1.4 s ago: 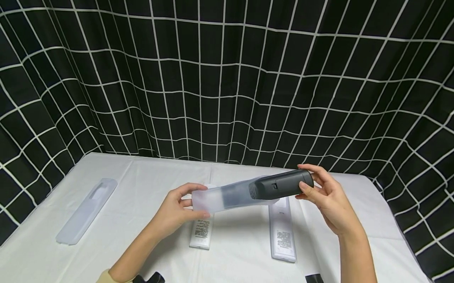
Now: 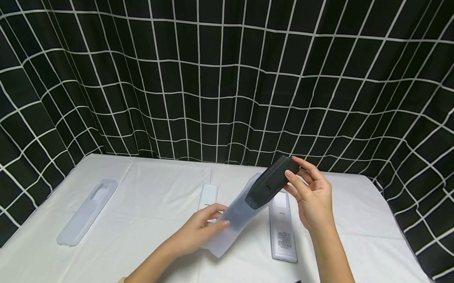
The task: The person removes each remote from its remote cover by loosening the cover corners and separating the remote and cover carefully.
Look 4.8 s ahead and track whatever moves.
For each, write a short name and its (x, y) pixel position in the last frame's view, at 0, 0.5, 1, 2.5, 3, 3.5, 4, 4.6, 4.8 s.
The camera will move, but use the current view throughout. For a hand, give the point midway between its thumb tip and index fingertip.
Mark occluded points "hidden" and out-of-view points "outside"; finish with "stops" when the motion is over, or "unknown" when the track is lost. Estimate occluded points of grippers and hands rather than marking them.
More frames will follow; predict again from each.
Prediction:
black remote control: (262, 193) (260, 189) (258, 186) (277, 179) (286, 179) (269, 185) (261, 185) stops
long translucent remote cover: (236, 216) (236, 215) (236, 215) (240, 218) (241, 222) (230, 235) stops
right hand: (293, 162) (285, 163) (279, 165) (301, 162) (311, 160) (292, 162) (279, 169) (275, 169) (279, 167)

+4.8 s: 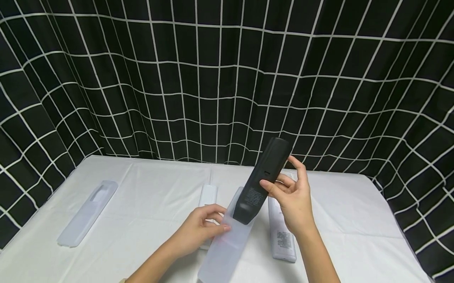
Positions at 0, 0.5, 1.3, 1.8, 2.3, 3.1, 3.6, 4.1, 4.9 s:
black remote control: (262, 182) (266, 178) (276, 176) (263, 183) (252, 192) (243, 206) (241, 212) (240, 215) (240, 219)
long translucent remote cover: (227, 237) (226, 236) (225, 234) (217, 224) (201, 211) (167, 200) (144, 200) (130, 207) (121, 215)
left hand: (240, 215) (239, 214) (237, 213) (226, 203) (210, 190) (181, 181) (161, 181) (148, 188) (139, 197)
right hand: (278, 166) (285, 164) (295, 161) (280, 166) (269, 172) (256, 184) (253, 188) (252, 192) (251, 197)

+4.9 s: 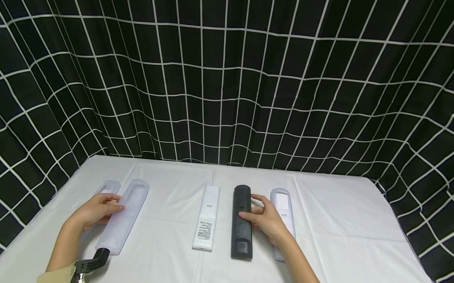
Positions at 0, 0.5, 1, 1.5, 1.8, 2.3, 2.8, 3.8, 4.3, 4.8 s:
left hand: (142, 198) (139, 198) (136, 198) (134, 195) (136, 193) (150, 185) (169, 177) (215, 170) (233, 171) (252, 174)
right hand: (254, 198) (254, 200) (255, 201) (257, 202) (259, 200) (265, 196) (273, 191) (283, 186) (290, 183) (297, 182)

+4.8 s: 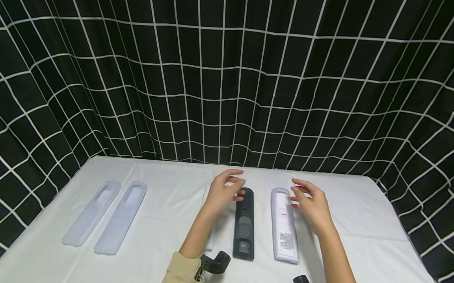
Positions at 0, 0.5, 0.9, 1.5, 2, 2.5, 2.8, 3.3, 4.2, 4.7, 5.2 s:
white remote in translucent cover: (284, 225) (284, 225) (284, 225) (284, 225) (284, 225) (284, 224) (285, 224) (284, 223) (285, 222) (287, 220) (287, 215)
left hand: (252, 174) (265, 176) (271, 182) (280, 194) (282, 199) (282, 205) (281, 203) (279, 201) (281, 197) (283, 195) (284, 190)
right hand: (297, 181) (299, 182) (299, 184) (297, 189) (294, 192) (293, 196) (293, 195) (295, 193) (297, 188) (299, 185) (301, 181)

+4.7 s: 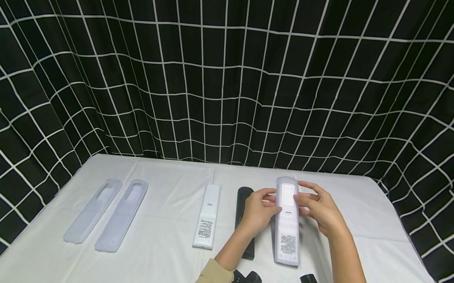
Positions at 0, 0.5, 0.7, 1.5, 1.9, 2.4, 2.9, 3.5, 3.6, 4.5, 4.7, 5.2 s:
white remote in translucent cover: (287, 219) (288, 214) (287, 211) (288, 210) stops
left hand: (284, 194) (285, 190) (285, 188) (286, 179) (287, 177) (289, 175) (290, 176) (288, 177) (288, 177) (285, 177) stops
right hand: (300, 185) (302, 180) (302, 178) (305, 175) stops

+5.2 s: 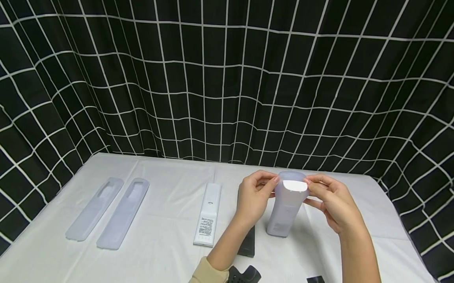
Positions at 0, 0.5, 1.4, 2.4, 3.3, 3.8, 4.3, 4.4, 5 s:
white remote in translucent cover: (287, 204) (287, 204) (287, 204) (288, 202) (293, 195) (292, 193) (291, 190) (290, 191) (286, 191)
left hand: (284, 175) (284, 175) (283, 174) (284, 175) (292, 184) (288, 191) (286, 194) (286, 193) (282, 195)
right hand: (306, 177) (309, 173) (301, 178) (303, 179) (317, 170) (321, 169) (317, 169) (315, 169) (311, 172)

